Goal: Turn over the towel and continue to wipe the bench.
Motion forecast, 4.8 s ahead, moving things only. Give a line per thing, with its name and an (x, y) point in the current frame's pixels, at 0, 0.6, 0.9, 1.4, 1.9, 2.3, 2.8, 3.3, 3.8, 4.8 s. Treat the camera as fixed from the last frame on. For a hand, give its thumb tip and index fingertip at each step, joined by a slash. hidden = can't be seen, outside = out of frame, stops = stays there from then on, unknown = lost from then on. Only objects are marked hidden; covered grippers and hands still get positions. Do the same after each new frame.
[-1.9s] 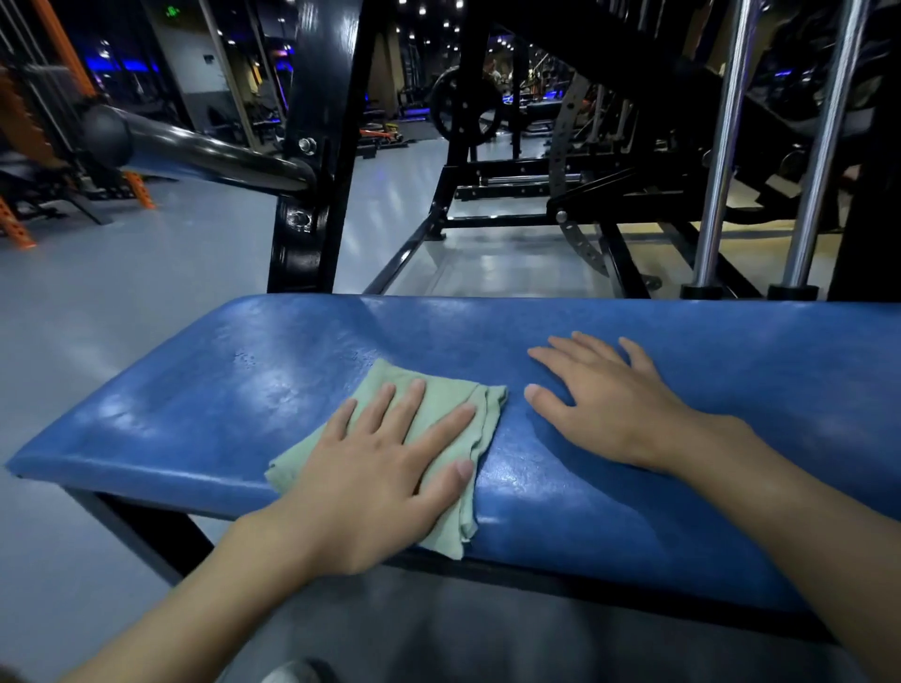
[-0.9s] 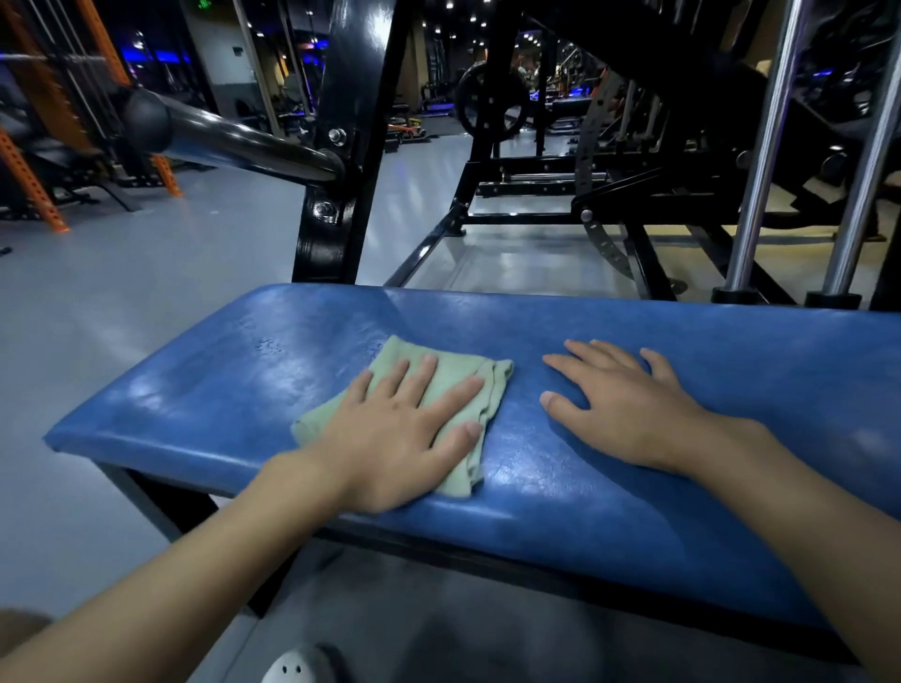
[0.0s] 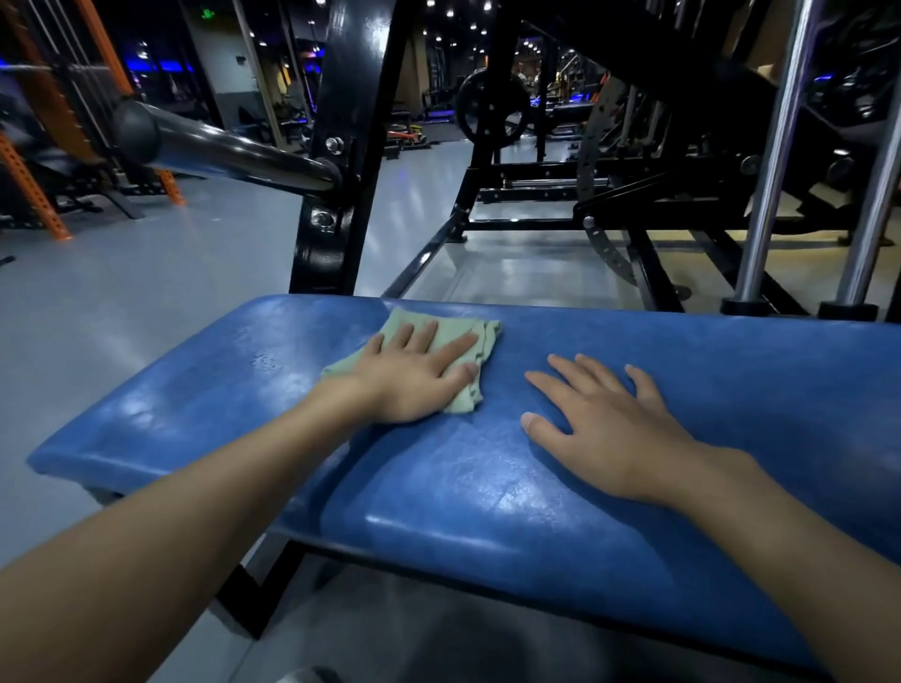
light green towel: (422, 360) (411, 352) (421, 324) (348, 440) (408, 318) (356, 393) (377, 341) (353, 368) (344, 362) (278, 402)
left hand: (471, 364)/(472, 330) (454, 354)/(457, 324) (463, 324)/(460, 300) (403, 453)/(421, 392) (448, 315)/(450, 293) (403, 403)/(417, 359) (416, 344)/(424, 316) (397, 376)/(410, 338) (385, 371)/(398, 333) (326, 411)/(354, 362)
right hand: (524, 411)/(525, 365) (492, 404)/(494, 361) (494, 402)/(494, 361) (465, 386)/(473, 345) (464, 394)/(472, 354) (462, 395)/(472, 358) (432, 394)/(447, 355) (434, 392)/(449, 354) (411, 385)/(427, 349) (379, 376)/(394, 340)

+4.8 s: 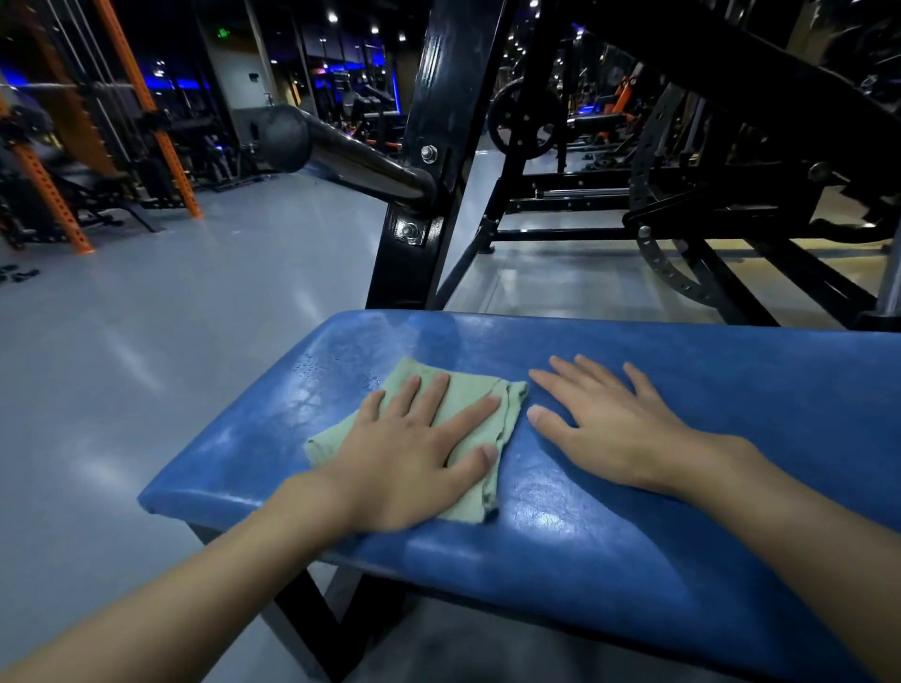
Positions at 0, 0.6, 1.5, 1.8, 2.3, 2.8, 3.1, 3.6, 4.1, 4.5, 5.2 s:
light green towel: (427, 432) (445, 352) (432, 329) (403, 384) (388, 385) (393, 353) (312, 459) (390, 328) (280, 441) (333, 358) (267, 422)
left hand: (493, 445)/(496, 386) (491, 359)/(492, 325) (478, 325)/(474, 301) (452, 392)/(457, 353) (436, 389)/(439, 353) (435, 357)/(440, 329) (362, 473)/(393, 409) (427, 327)/(429, 303) (323, 455)/(355, 396) (373, 358)/(381, 330) (308, 428)/(330, 382)
right hand: (531, 402)/(528, 361) (533, 403)/(528, 363) (513, 400)/(511, 361) (514, 400)/(511, 362) (477, 402)/(479, 362) (478, 400)/(478, 360) (471, 395)/(475, 357) (451, 392)/(453, 354) (450, 388)/(452, 354) (435, 388)/(437, 351) (436, 388)/(438, 352)

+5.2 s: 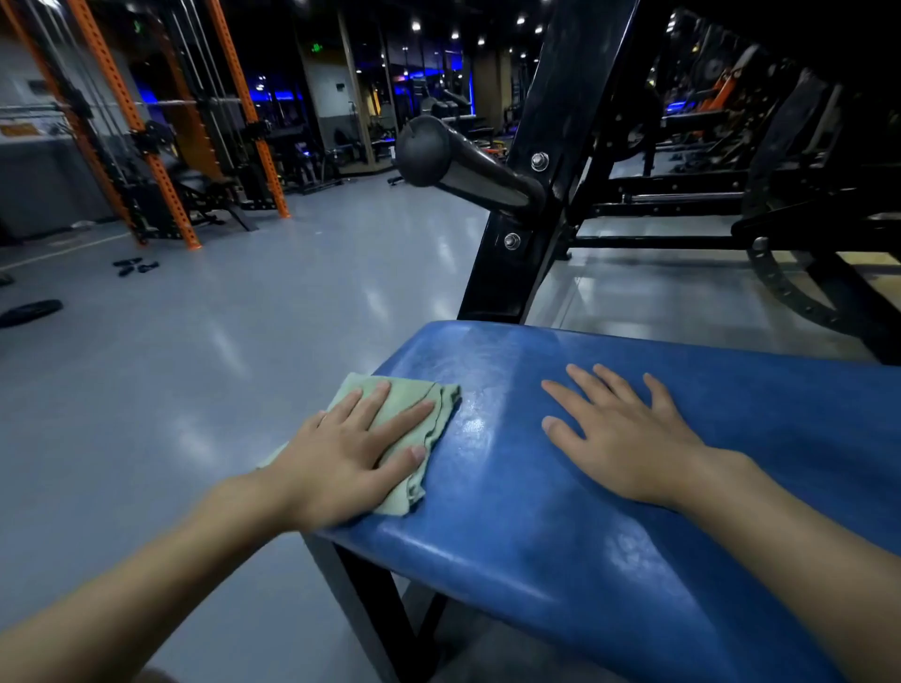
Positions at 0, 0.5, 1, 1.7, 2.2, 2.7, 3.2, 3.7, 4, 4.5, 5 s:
light green towel: (377, 438) (431, 380) (438, 380) (449, 352) (449, 348) (523, 355) (663, 376) (837, 400) (875, 395) outside outside
left hand: (420, 449)/(436, 399) (482, 388)/(486, 357) (418, 417)/(426, 369) (404, 405)/(391, 408) (410, 418)/(406, 398) (479, 429)/(474, 394) (626, 451)/(604, 406) (755, 478)/(710, 427) (809, 475)/(744, 418) outside outside
right hand: (548, 416)/(546, 374) (547, 417)/(543, 378) (440, 364)/(467, 339) (425, 335)/(446, 345) (399, 337)/(411, 324) (475, 347)/(477, 327) (609, 359)/(602, 328) (755, 365)/(750, 331) (784, 380)/(773, 342) outside outside

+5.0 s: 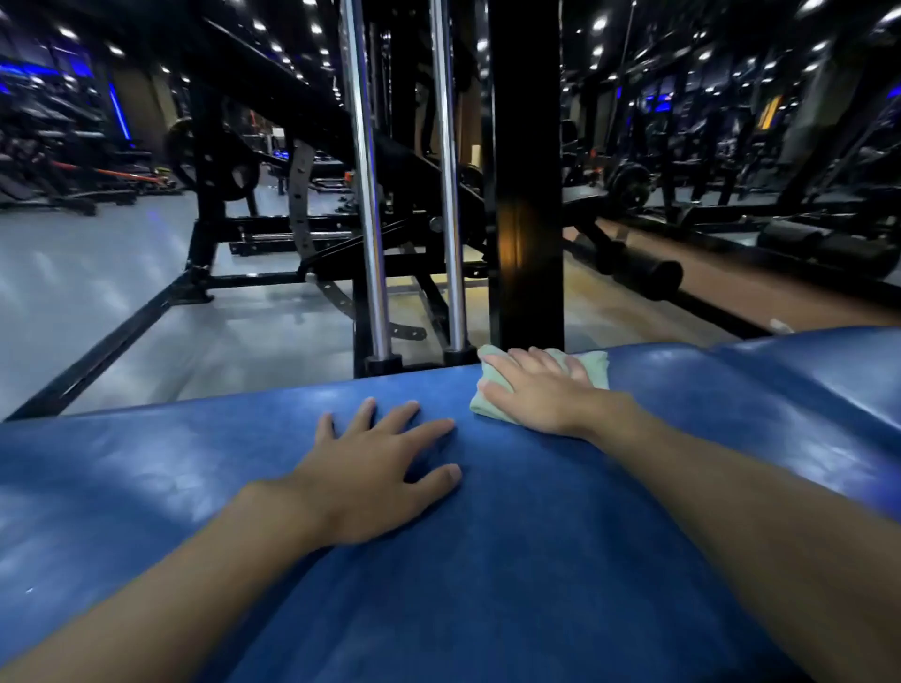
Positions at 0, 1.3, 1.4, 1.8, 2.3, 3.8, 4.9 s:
light green towel: (539, 386) (726, 395) (713, 400) (638, 422) (513, 445) (234, 484) outside
left hand: (458, 464)/(455, 415) (606, 454)/(590, 406) (597, 458)/(582, 409) (526, 482)/(516, 425) (401, 502)/(400, 445) (289, 464)/(302, 414) outside
right hand: (484, 380)/(482, 351) (684, 384)/(685, 355) (672, 390)/(673, 359) (599, 415)/(597, 375) (469, 441)/(474, 396) (357, 456)/(366, 418) outside

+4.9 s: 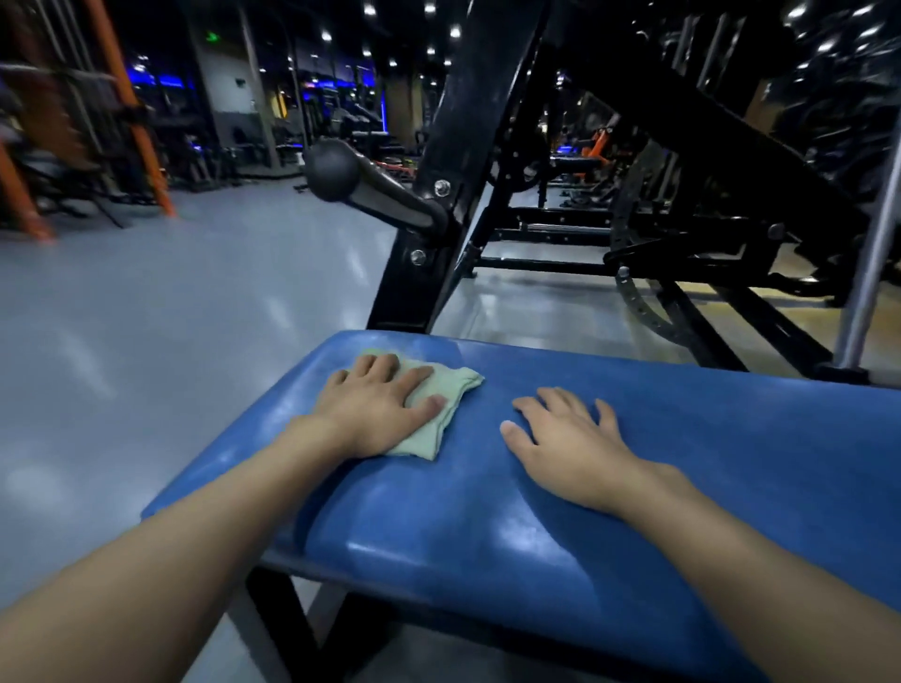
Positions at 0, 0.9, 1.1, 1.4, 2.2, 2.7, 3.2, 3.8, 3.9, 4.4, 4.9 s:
light green towel: (405, 403) (331, 444) (368, 458) (436, 476) (680, 513) (707, 520) (848, 534) outside outside outside outside
left hand: (440, 394)/(430, 369) (379, 440)/(368, 393) (417, 455)/(399, 402) (495, 476)/(460, 416) (749, 504)/(692, 449) (616, 493)/(593, 475) (739, 522)/(688, 480) outside outside outside outside
right hand: (508, 419)/(516, 403) (557, 467)/(552, 419) (570, 477)/(559, 427) (661, 492)/(638, 440) (833, 487)/(788, 447) (655, 522)/(617, 456) (768, 527)/(725, 457) outside outside outside outside

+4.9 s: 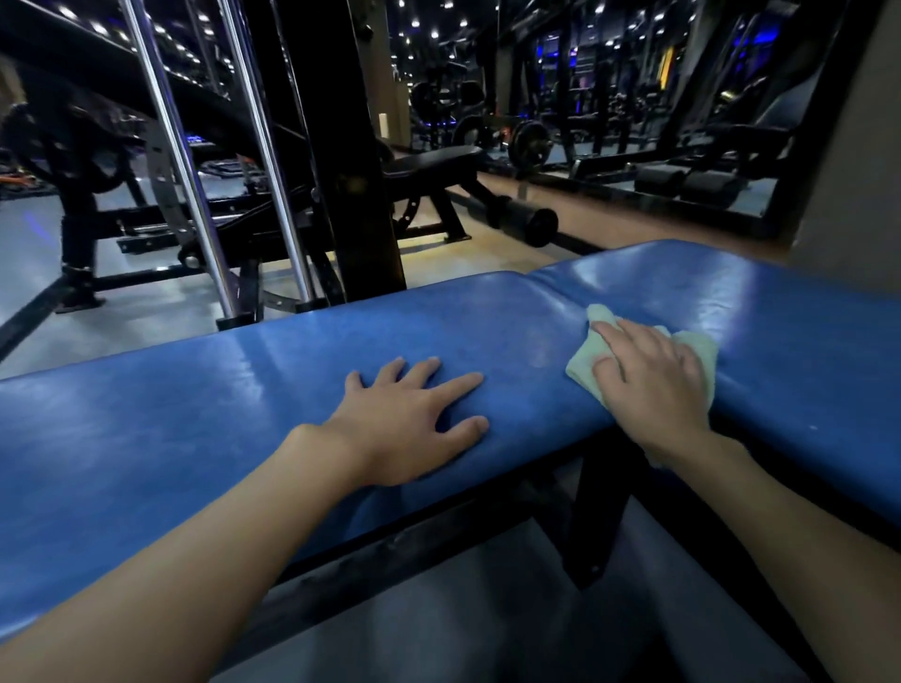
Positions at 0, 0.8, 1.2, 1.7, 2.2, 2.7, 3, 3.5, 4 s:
light green towel: (642, 360) (545, 417) (468, 445) (302, 500) (153, 544) outside outside outside outside
left hand: (482, 419)/(480, 369) (389, 473)/(400, 400) (247, 527)/(281, 433) (18, 604)/(93, 486) outside outside outside outside outside
right hand: (606, 359)/(599, 328) (498, 423)/(498, 386) (411, 454)/(422, 407) (227, 557)/(248, 460) (41, 650)/(107, 522) outside outside outside outside

